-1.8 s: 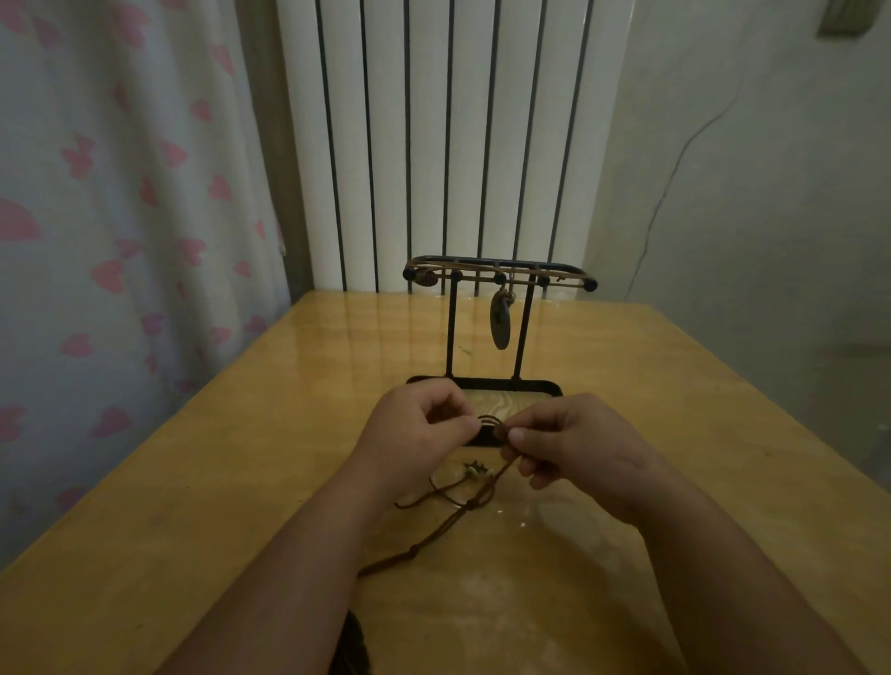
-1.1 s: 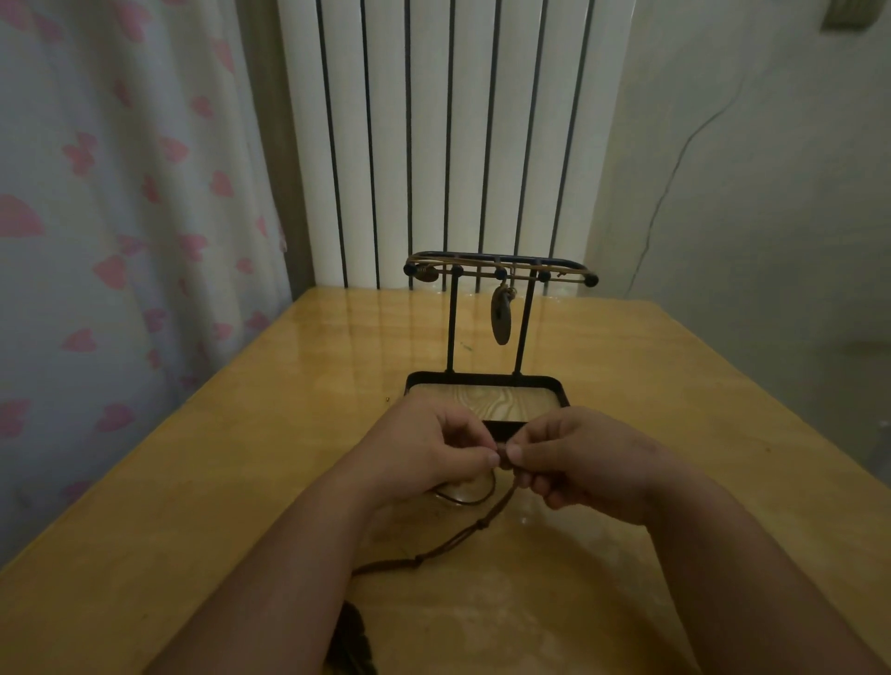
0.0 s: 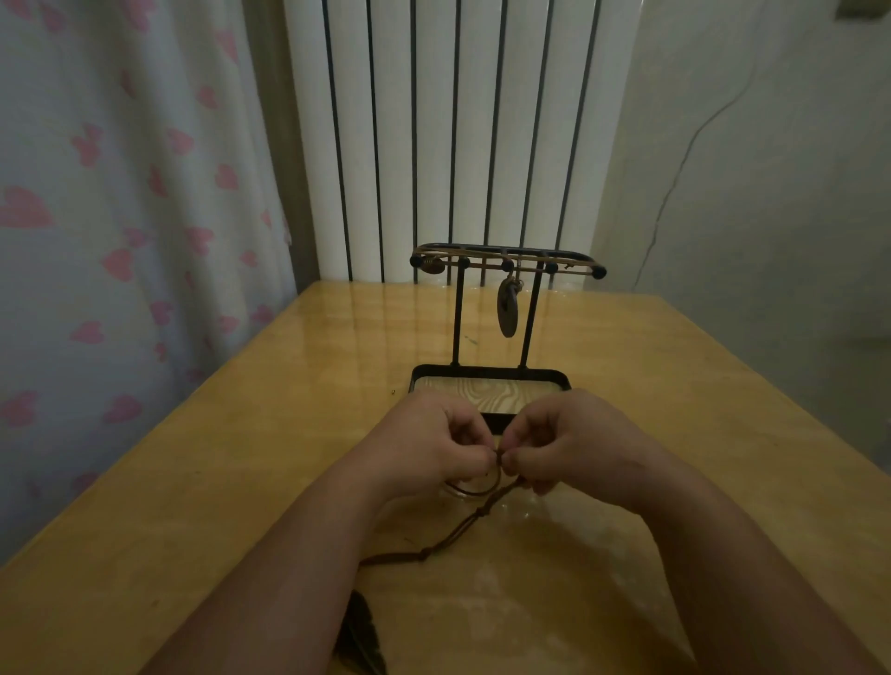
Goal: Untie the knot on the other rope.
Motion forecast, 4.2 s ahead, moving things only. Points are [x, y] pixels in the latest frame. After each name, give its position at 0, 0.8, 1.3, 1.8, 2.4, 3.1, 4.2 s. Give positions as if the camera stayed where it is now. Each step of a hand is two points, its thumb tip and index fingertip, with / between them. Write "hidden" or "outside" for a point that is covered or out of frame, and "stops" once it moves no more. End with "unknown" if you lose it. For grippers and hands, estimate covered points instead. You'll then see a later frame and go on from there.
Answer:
brown cord necklace with leaf pendant: [480, 511] [478, 504] [479, 497] [479, 509] [477, 506] [479, 499] [476, 492]
left hand: [493, 457]/[498, 457] [483, 445]/[493, 456] [484, 443]/[492, 447] [487, 446]/[496, 456] [485, 442]/[493, 453] [491, 453]/[492, 430] [474, 438]/[487, 432]

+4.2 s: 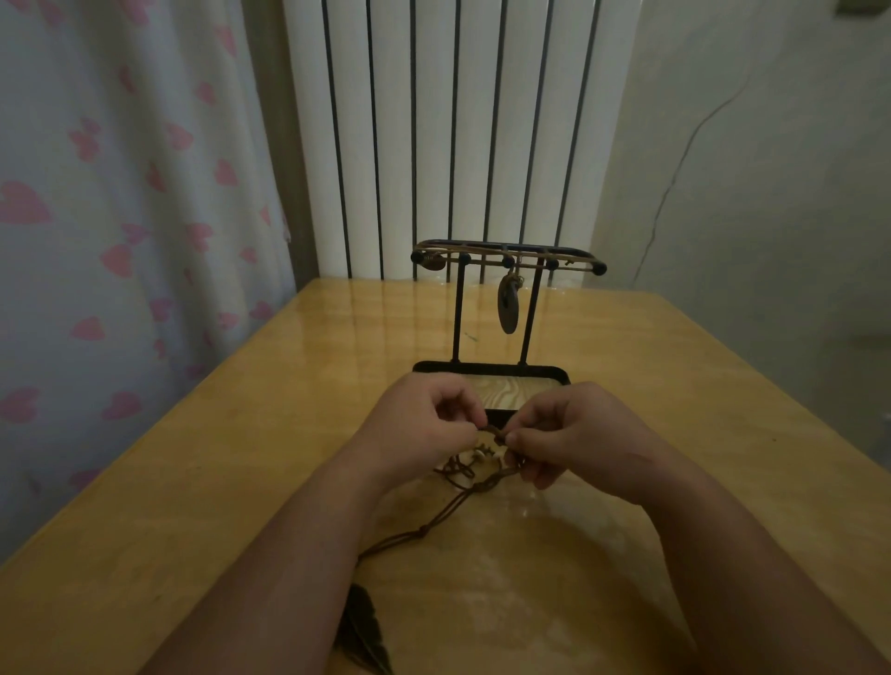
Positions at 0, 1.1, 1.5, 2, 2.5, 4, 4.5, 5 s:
brown cord necklace with leaf pendant: [477, 487] [485, 507] [484, 503] [482, 502] [488, 513] [485, 505] [481, 492] [486, 504]
left hand: [475, 433]/[488, 427] [489, 448]/[494, 458] [484, 443]/[495, 461] [476, 439]/[492, 451] [482, 456]/[482, 473] [475, 442]/[488, 458] [476, 436]/[485, 452] [491, 447]/[498, 445]
right hand: [511, 436]/[503, 445] [490, 450]/[491, 449] [482, 445]/[494, 444] [489, 438]/[499, 445] [481, 459]/[488, 458] [500, 430]/[492, 433] [494, 439]/[494, 441] [491, 450]/[500, 451]

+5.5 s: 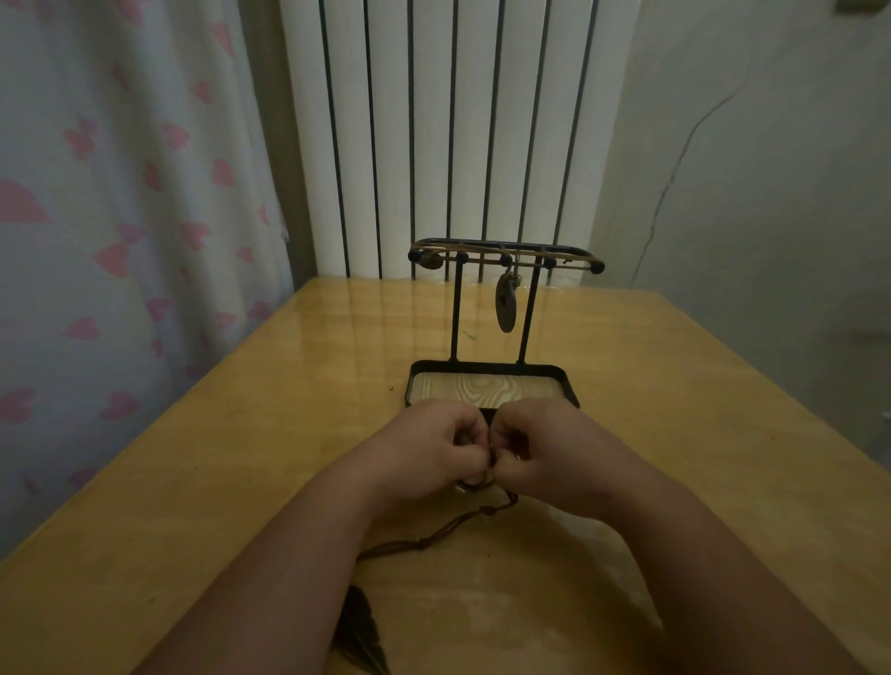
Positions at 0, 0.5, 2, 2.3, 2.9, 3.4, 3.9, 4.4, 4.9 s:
brown cord necklace with leaf pendant: [486, 509] [487, 512] [471, 482] [479, 494] [478, 491] [469, 485] [464, 467] [456, 451] [453, 456]
left hand: [483, 458]/[493, 455] [483, 454]/[489, 458] [476, 431]/[485, 442] [480, 442]/[489, 447] [479, 443]/[484, 454] [488, 444]/[493, 447] [469, 438]/[471, 442] [457, 402]/[456, 401] [482, 415]/[483, 433]
right hand: [485, 455]/[495, 456] [485, 458]/[492, 454] [493, 420]/[489, 426] [490, 441]/[490, 442] [483, 441]/[478, 439] [494, 439]/[498, 436] [521, 424]/[519, 409] [488, 444]/[491, 464] [556, 381]/[547, 383]

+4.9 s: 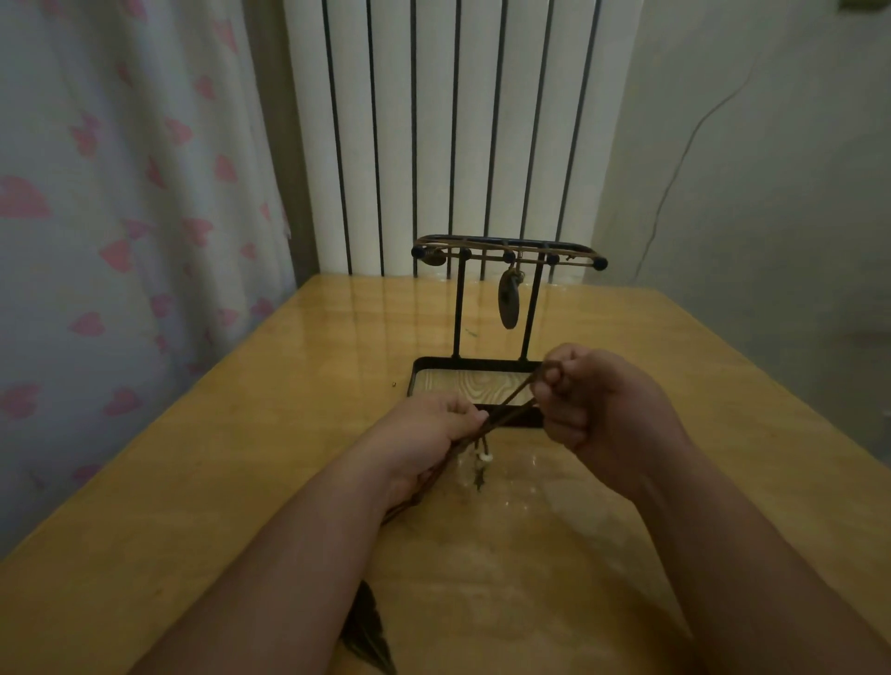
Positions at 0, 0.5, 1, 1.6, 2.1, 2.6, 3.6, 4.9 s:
brown cord necklace with leaf pendant: [457, 451] [469, 462] [462, 468] [488, 476] [496, 481] [511, 506] [499, 496] [501, 496]
left hand: [485, 411]/[486, 428] [482, 412]/[477, 424] [485, 418]/[488, 436] [481, 446]/[509, 436] [480, 403]/[482, 410] [483, 458]/[500, 448] [472, 442]/[474, 415] [498, 423]/[496, 431]
right hand: [559, 377]/[550, 378] [518, 420]/[512, 441] [515, 383]/[513, 405] [557, 355]/[535, 386] [503, 423]/[496, 430] [518, 457]/[511, 456] [492, 435]/[493, 436] [494, 437]/[499, 437]

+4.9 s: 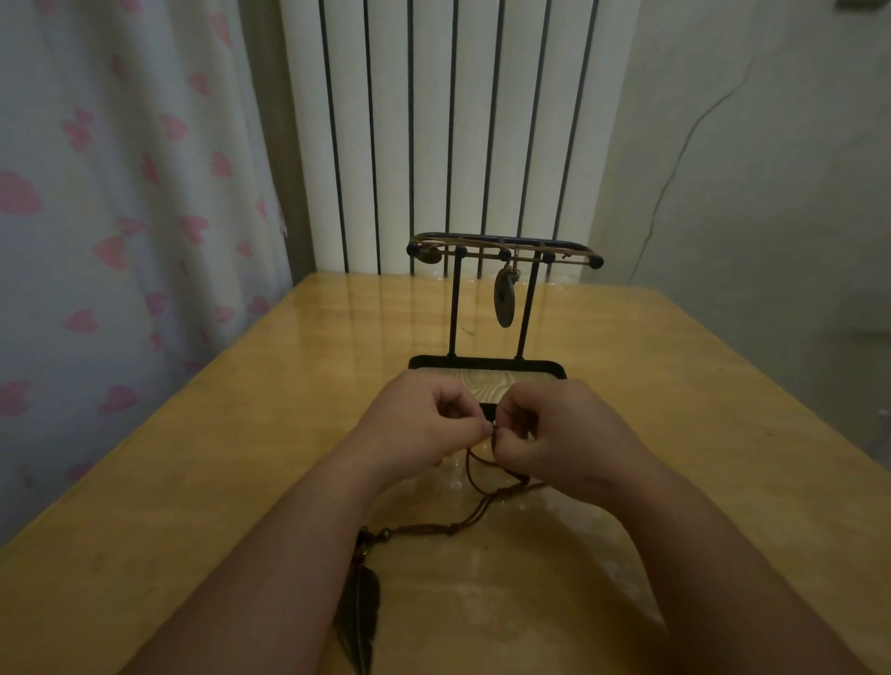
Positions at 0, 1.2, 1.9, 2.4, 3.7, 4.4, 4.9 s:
brown cord necklace with leaf pendant: [496, 494] [495, 502] [496, 485] [497, 497] [492, 478] [485, 461] [475, 459]
left hand: [493, 421]/[491, 429] [487, 432]/[497, 444] [479, 416]/[489, 433] [480, 439]/[488, 447] [468, 419]/[474, 434] [472, 420]/[479, 429] [459, 420]/[474, 427]
right hand: [489, 435]/[494, 435] [488, 438]/[500, 441] [489, 431]/[487, 425] [486, 441]/[488, 439] [480, 421]/[478, 417] [505, 393]/[498, 404] [506, 402]/[507, 407]

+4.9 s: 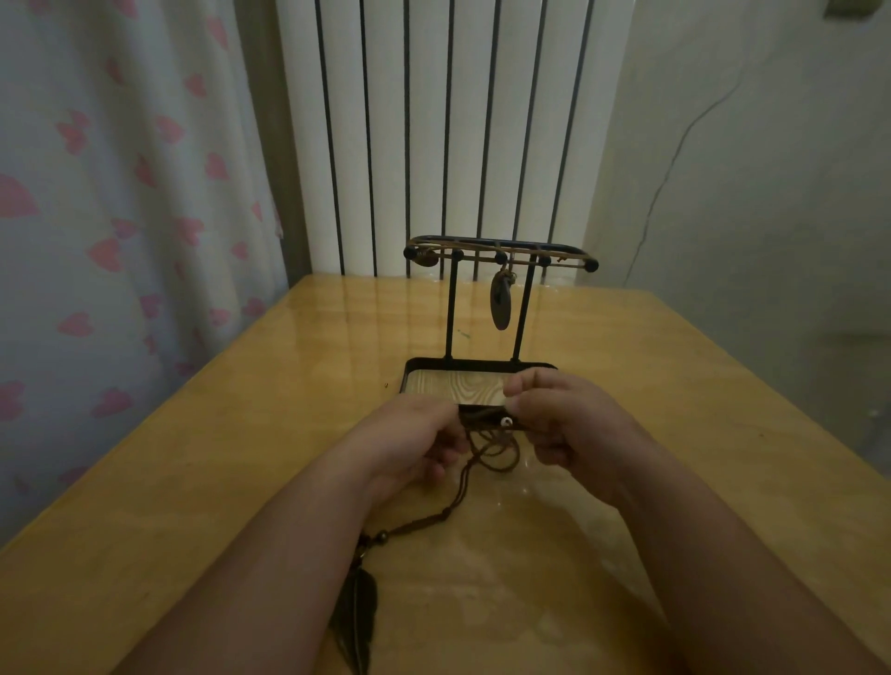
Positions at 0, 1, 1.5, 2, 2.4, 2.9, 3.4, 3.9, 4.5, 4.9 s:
brown cord necklace with leaf pendant: [472, 461] [473, 466] [459, 458] [478, 468] [461, 462] [488, 497] [495, 504] [496, 503] [501, 500] [503, 502]
left hand: [457, 422]/[471, 429] [470, 422]/[473, 450] [468, 407]/[469, 441] [482, 426]/[493, 449] [478, 401]/[486, 427] [463, 400]/[470, 417] [456, 415]/[464, 403] [497, 448]/[493, 446] [489, 444]/[493, 448] [494, 450]/[491, 450]
right hand: [503, 405]/[504, 409] [537, 408]/[526, 436] [541, 368]/[563, 393] [555, 347]/[542, 378] [510, 402]/[506, 410] [510, 446]/[499, 456] [515, 457]/[496, 469] [506, 453]/[496, 470] [498, 449]/[491, 472] [494, 453]/[486, 473]

